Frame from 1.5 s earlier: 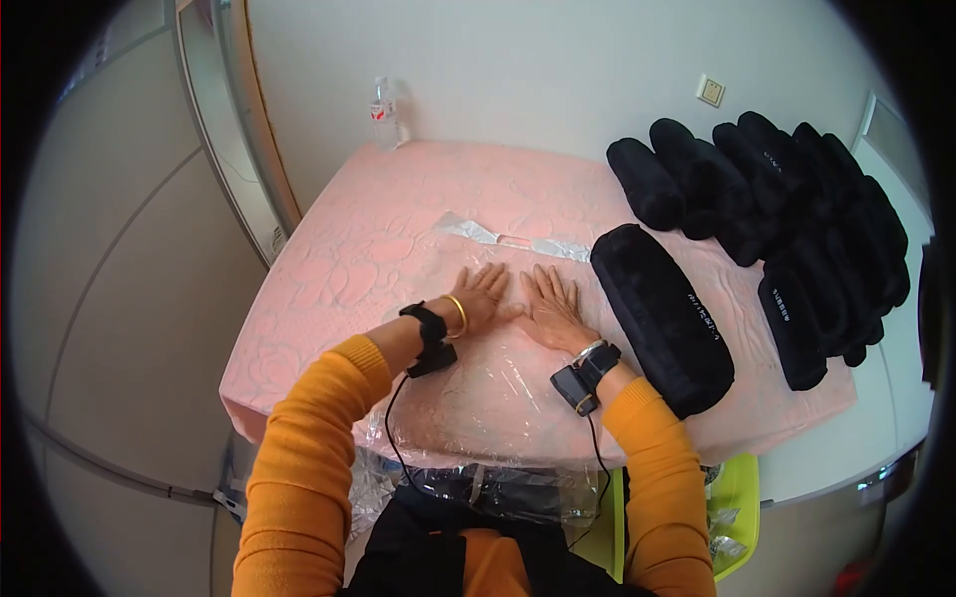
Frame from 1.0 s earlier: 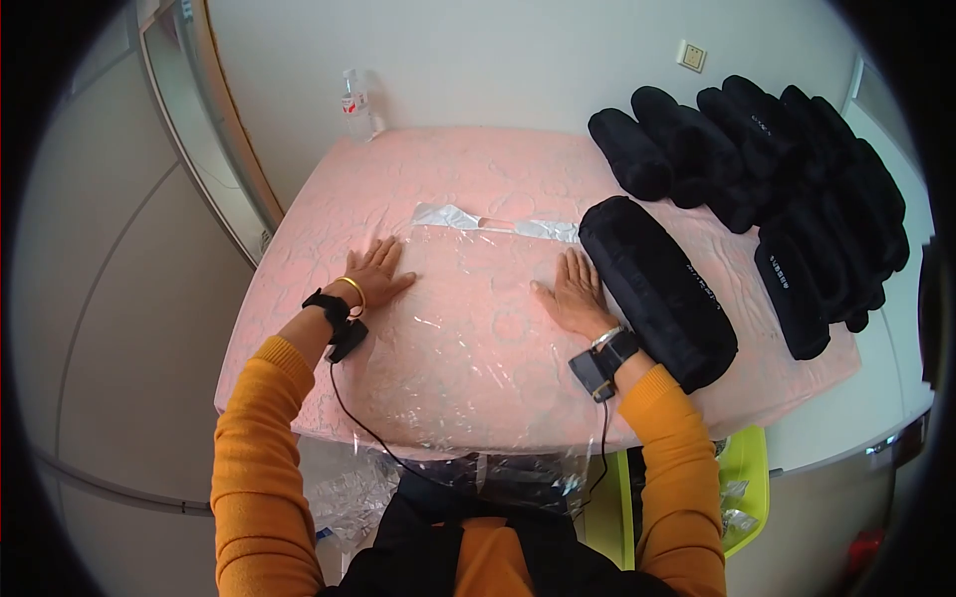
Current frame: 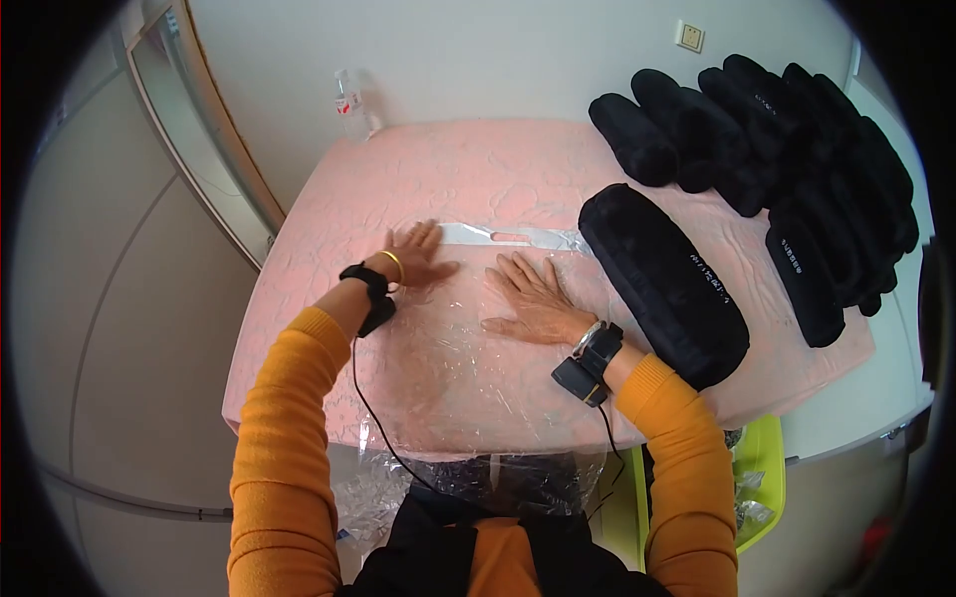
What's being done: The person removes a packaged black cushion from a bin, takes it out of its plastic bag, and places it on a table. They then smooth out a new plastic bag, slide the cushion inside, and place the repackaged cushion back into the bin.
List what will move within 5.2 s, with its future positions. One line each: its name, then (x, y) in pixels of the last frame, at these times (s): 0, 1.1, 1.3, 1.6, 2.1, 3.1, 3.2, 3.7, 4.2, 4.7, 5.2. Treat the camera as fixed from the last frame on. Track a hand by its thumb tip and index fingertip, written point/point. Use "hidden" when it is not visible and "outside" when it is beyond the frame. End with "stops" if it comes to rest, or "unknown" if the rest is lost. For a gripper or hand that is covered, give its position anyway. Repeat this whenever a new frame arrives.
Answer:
clear plastic bag with white handle: (478, 346) (451, 349) (443, 381) (434, 360) (400, 359) (400, 364) (402, 362) (408, 340) (416, 343) (389, 359) (399, 359)
left hand: (459, 271)/(441, 230) (340, 387)/(335, 346) (432, 504)/(444, 450) (384, 461)/(398, 440) (246, 351)/(251, 326) (294, 365)/(268, 329) (304, 362)/(277, 319) (499, 294)/(476, 254) (307, 281)/(284, 267) (450, 382)/(444, 326) (300, 348)/(278, 312)
right hand: (486, 326)/(497, 270) (517, 275)/(543, 259) (508, 294)/(534, 285) (547, 276)/(569, 275) (520, 348)/(547, 336) (522, 408)/(525, 345) (528, 365)/(535, 304) (509, 298)/(528, 255) (511, 296)/(527, 254) (495, 456)/(495, 366) (525, 431)/(512, 385)

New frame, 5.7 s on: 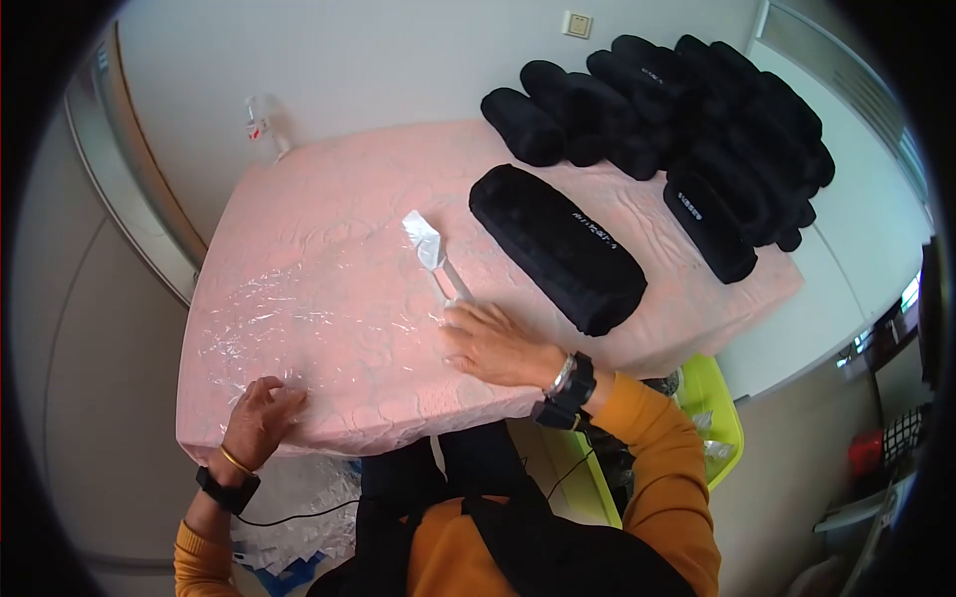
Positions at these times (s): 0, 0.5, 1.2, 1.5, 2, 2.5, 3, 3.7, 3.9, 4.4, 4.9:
black cylindrical cushion: (557, 248) (550, 243) (422, 324) (444, 344) (443, 354) (438, 284) (410, 320) (438, 332) (443, 326) (439, 322) (429, 329)
clear plastic bag with white handle: (341, 328) (332, 300) (237, 328) stops
left hand: (298, 427)/(301, 395) (352, 395)/(349, 353) (476, 390)/(512, 277) (367, 402)/(361, 297) (357, 393)/(349, 319) (339, 357)/(321, 284) (459, 377)/(486, 270) (373, 373)/(372, 292) (365, 366)/(366, 297) (336, 317)/(323, 267) (312, 357)/(306, 303)
right hand: (454, 377)/(443, 342) (576, 287)/(602, 218) (545, 352)/(524, 276) (544, 377)/(523, 303) (516, 374)/(506, 281) (540, 324)/(553, 241) (505, 355)/(495, 254) (515, 357)/(503, 287) (516, 342)/(511, 286) (544, 327)/(523, 281) (542, 298)/(521, 266)

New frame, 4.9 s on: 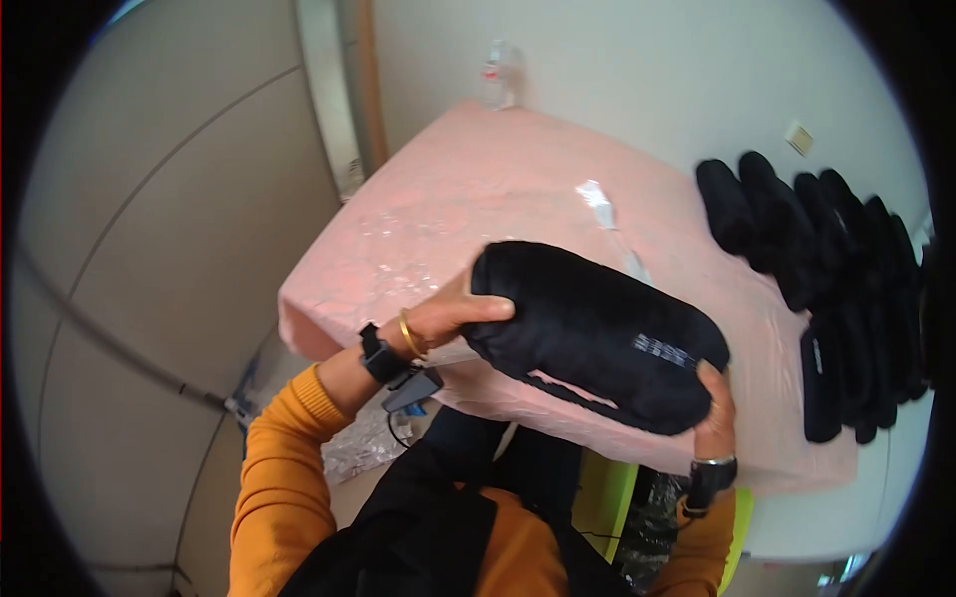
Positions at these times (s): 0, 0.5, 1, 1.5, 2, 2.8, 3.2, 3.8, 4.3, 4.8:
black cylindrical cushion: (595, 336) (441, 296) (282, 263) (361, 271) (346, 309) (383, 302) (479, 265) (557, 274) (576, 269) (568, 277)
clear plastic bag with white handle: (456, 257) (456, 257) (452, 274) (487, 239) (502, 251) (566, 291) (544, 270) (569, 281) (583, 267) (573, 270)
left hand: (512, 302)/(517, 252) (305, 302)/(327, 277) (191, 334)/(199, 311) (227, 317)/(249, 295) (213, 346)/(235, 326) (281, 321)/(289, 286) (367, 275)/(383, 264) (469, 255)/(480, 243) (420, 168)/(426, 158) (514, 307)/(545, 222)
right hand: (702, 366)/(693, 330) (594, 317)/(596, 290) (574, 314)/(565, 298) (476, 305)/(486, 284) (515, 268)/(517, 270) (476, 253)/(480, 254) (435, 278)/(439, 277) (536, 277)/(556, 221) (585, 283)/(610, 220) (596, 306)/(616, 245)

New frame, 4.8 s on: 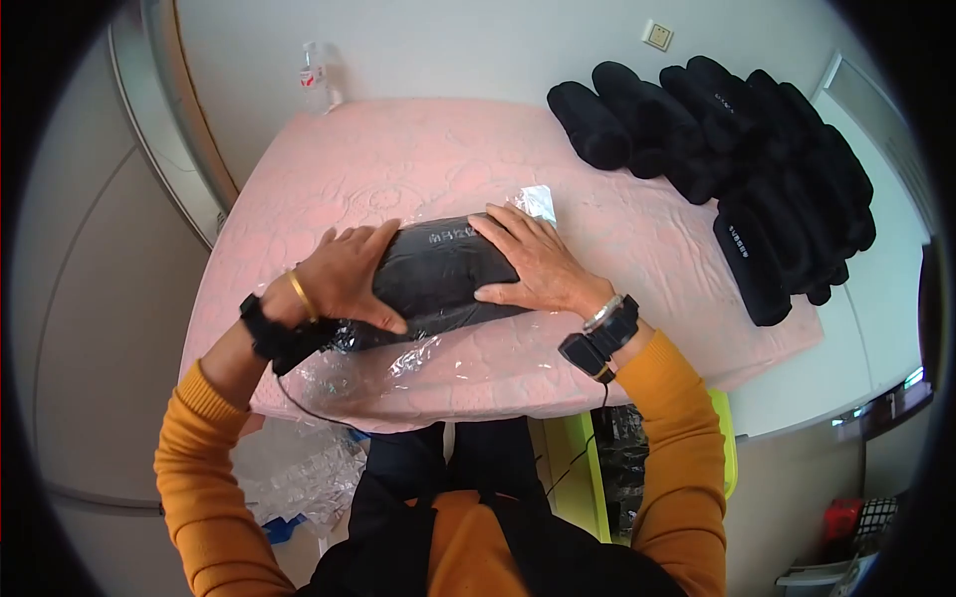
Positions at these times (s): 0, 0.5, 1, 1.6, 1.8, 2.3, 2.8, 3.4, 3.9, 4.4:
black cylindrical cushion: (441, 276) (429, 275) (424, 284) (429, 281) (439, 289) (444, 296) (438, 237) (720, 414) (649, 457) (638, 460)
clear plastic bag with white handle: (436, 287) (425, 284) (419, 290) (425, 289) (433, 296) (440, 305) (440, 245) (720, 415) (649, 459) (638, 461)
left hand: (395, 336)/(393, 225) (384, 338)/(388, 228) (360, 359)/(368, 240) (359, 338)/(359, 243) (366, 349)/(365, 244) (362, 370)/(364, 267) (363, 306)/(353, 262) (619, 453)/(651, 366) (513, 416)/(581, 338) (530, 421)/(584, 338)
right hand: (484, 293)/(481, 219) (487, 297)/(486, 223) (472, 305)/(462, 223) (476, 299)/(473, 228) (504, 275)/(522, 199) (501, 316)/(511, 238) (537, 349)/(544, 321) (720, 432)/(723, 412) (662, 449)/(674, 464) (656, 463)/(663, 475)

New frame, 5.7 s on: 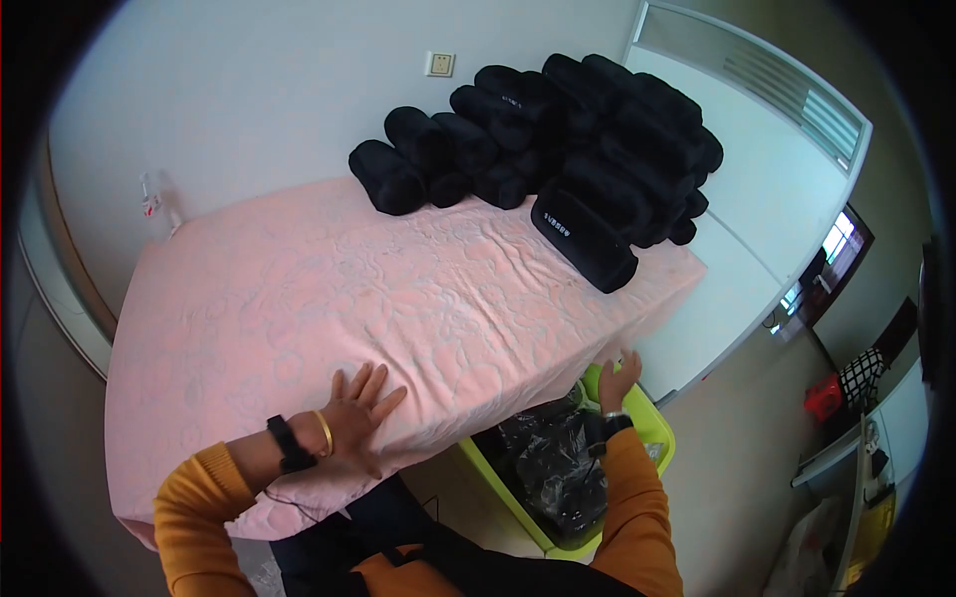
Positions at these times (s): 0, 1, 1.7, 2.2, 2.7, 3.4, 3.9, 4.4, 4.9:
clear plastic bag with white handle: hidden hidden hidden (236, 547) (235, 551) (234, 556) (208, 572) (76, 502) (185, 398)
left hand: (376, 476)/(399, 389) (264, 591)/(273, 578) (284, 580)/(289, 582) (268, 569)/(281, 573) (260, 579)/(272, 581) (270, 589)/(278, 587) outside (84, 488)/(81, 477) (221, 472)/(204, 441)
right hand: (608, 361)/(623, 350) (173, 410)/(162, 393) (173, 499)/(135, 481) (179, 501)/(144, 478) (176, 498)/(143, 477) (174, 499)/(142, 479) (170, 504)/(134, 485) (146, 551)/(108, 489) (293, 390)/(288, 376)

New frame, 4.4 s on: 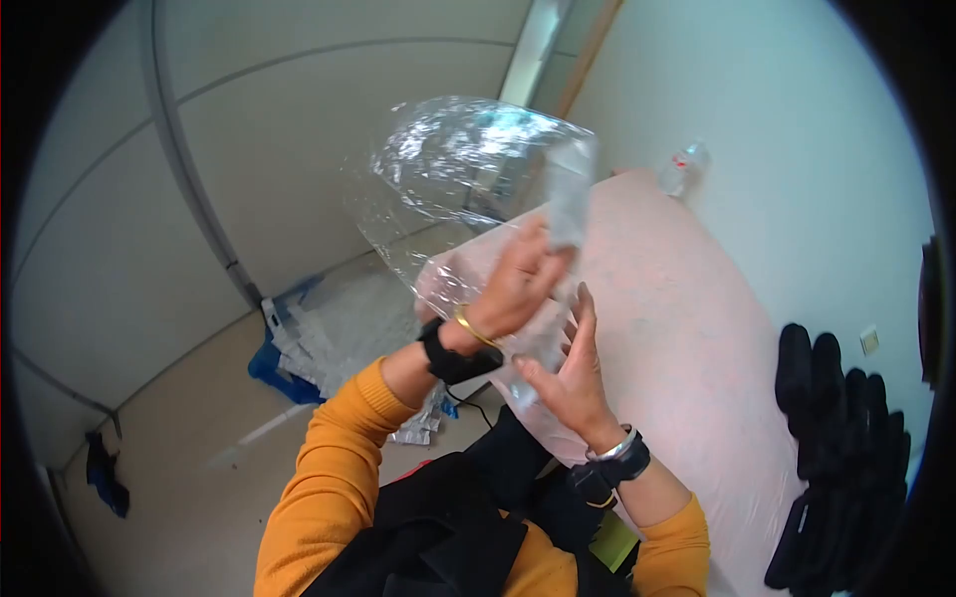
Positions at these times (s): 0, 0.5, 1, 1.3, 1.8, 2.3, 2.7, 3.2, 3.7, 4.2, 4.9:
clear plastic bag with white handle: (471, 209) (650, 337) (643, 363) (639, 365) (641, 369) (655, 375) (666, 365) (657, 356) (670, 372) (703, 393) (703, 393)
left hand: (567, 259)/(575, 252) (615, 406)/(626, 374) (682, 474)/(700, 434) (626, 431)/(646, 386) (549, 298)/(552, 262) (561, 370)/(578, 339) (664, 439)/(684, 398) (639, 413)/(664, 369) (605, 286)/(598, 240) (716, 288)/(691, 280) (714, 344)/(733, 318)
right hand: (522, 363)/(573, 294) (705, 441)/(704, 427) (679, 446)/(706, 421) (661, 467)/(696, 433) (670, 469)/(708, 435) (658, 498)/(676, 463) (696, 449)/(712, 416) (658, 463)/(693, 423) (665, 466)/(698, 427) (665, 390)/(631, 380) (648, 387)/(620, 388)

